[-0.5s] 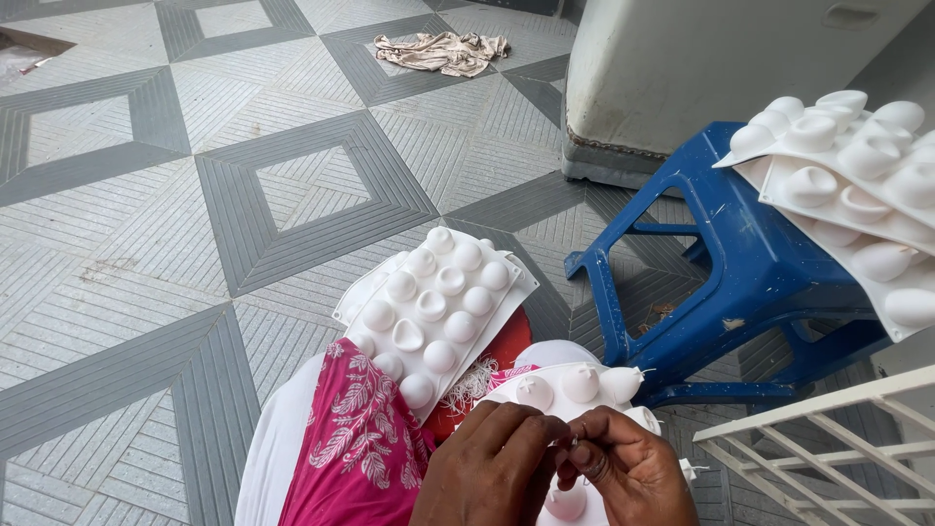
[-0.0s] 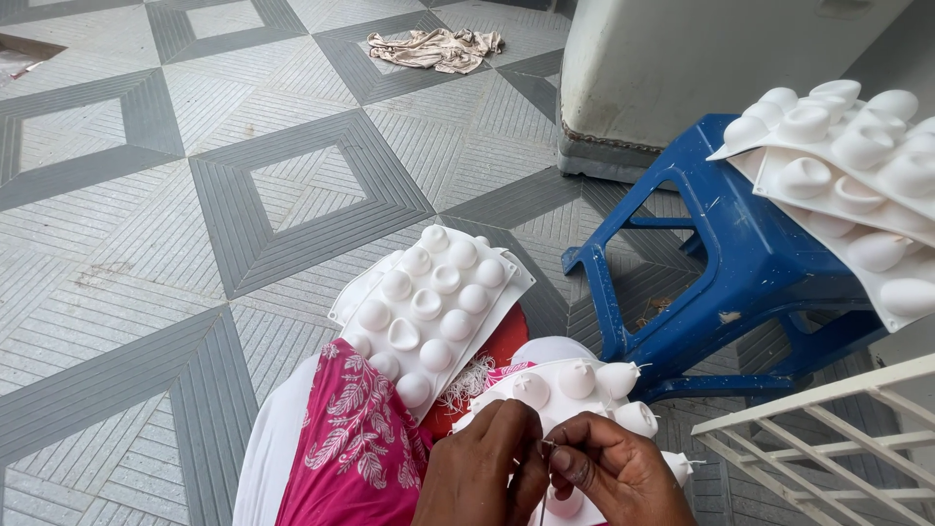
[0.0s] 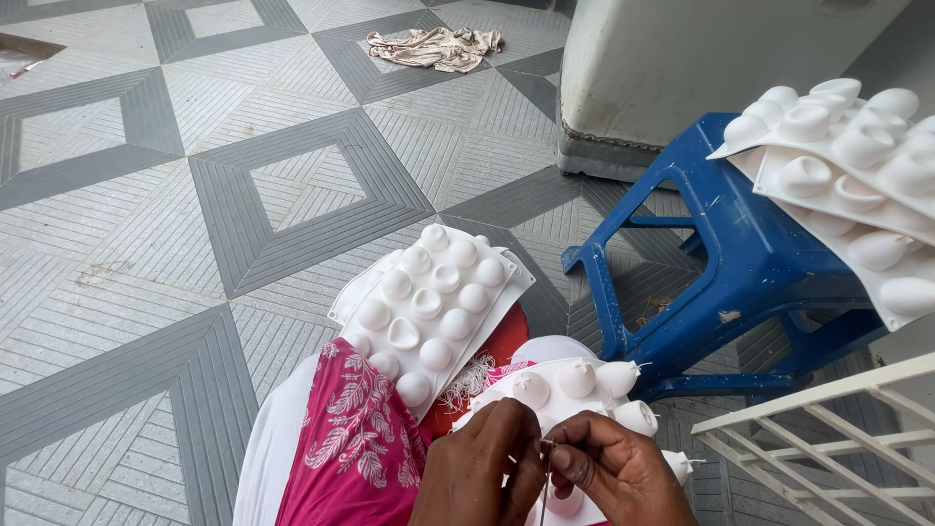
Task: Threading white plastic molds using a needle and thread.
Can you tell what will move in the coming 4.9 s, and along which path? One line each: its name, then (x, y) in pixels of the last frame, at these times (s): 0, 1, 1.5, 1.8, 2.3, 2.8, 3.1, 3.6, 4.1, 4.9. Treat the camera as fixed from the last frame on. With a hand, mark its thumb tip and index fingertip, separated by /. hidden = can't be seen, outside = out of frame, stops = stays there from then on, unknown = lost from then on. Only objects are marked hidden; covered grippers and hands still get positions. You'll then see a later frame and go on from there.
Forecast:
white silicone mold with wicks: (567, 424) (567, 424) (578, 444) (578, 443) (581, 443) (570, 443) (560, 446) (554, 441) (554, 452) (558, 456)
long metal needle: (545, 494) (683, 379) (628, 357) (623, 353) (619, 365) hidden hidden hidden hidden hidden
short white thread: (548, 443) (764, 376) (691, 355) (675, 349) (660, 361) (559, 434) (514, 418) (531, 402) (540, 404) (560, 411)
left hand: (539, 451)/(525, 438) (522, 411)/(523, 399) (570, 363)/(566, 358) (570, 365)/(563, 363) (582, 379)/(571, 374) (542, 432)/(541, 417) (528, 418)/(522, 398) (529, 406)/(521, 395) (542, 413)/(535, 405) (560, 424)/(563, 413)
right hand: (560, 450)/(550, 448) (769, 367)/(774, 359) (694, 358)/(704, 347) (677, 353)/(684, 342) (665, 361)/(671, 351) (639, 336)/(623, 326) (599, 386)/(571, 377) unknown

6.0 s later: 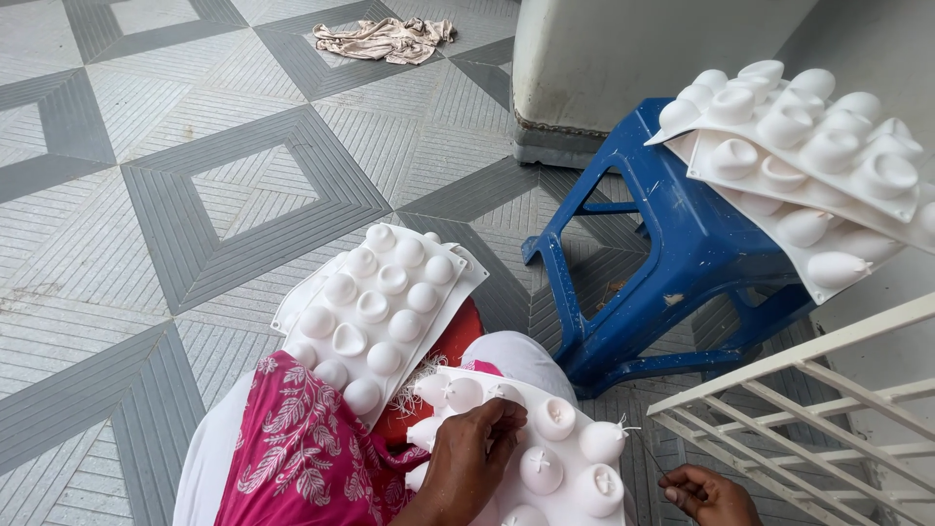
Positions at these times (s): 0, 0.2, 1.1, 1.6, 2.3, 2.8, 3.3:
long metal needle: (650, 453) (652, 445) (626, 455) (607, 443) (629, 396) (619, 395) (613, 387)
short white thread: hidden hidden (586, 394) (579, 390) (610, 369) (599, 363) (601, 362)
left hand: (513, 436)/(519, 416) (520, 420)/(523, 407) (572, 428)/(575, 395) (569, 415)/(565, 394) (532, 400)/(530, 369) (565, 439)/(578, 417) (596, 442)/(597, 411)
right hand: (664, 489)/(665, 488) (658, 476)/(658, 473) (627, 480)/(632, 465) (616, 486)/(622, 472) (632, 447)/(625, 442) (627, 444)/(623, 442) (622, 445)/(616, 435)

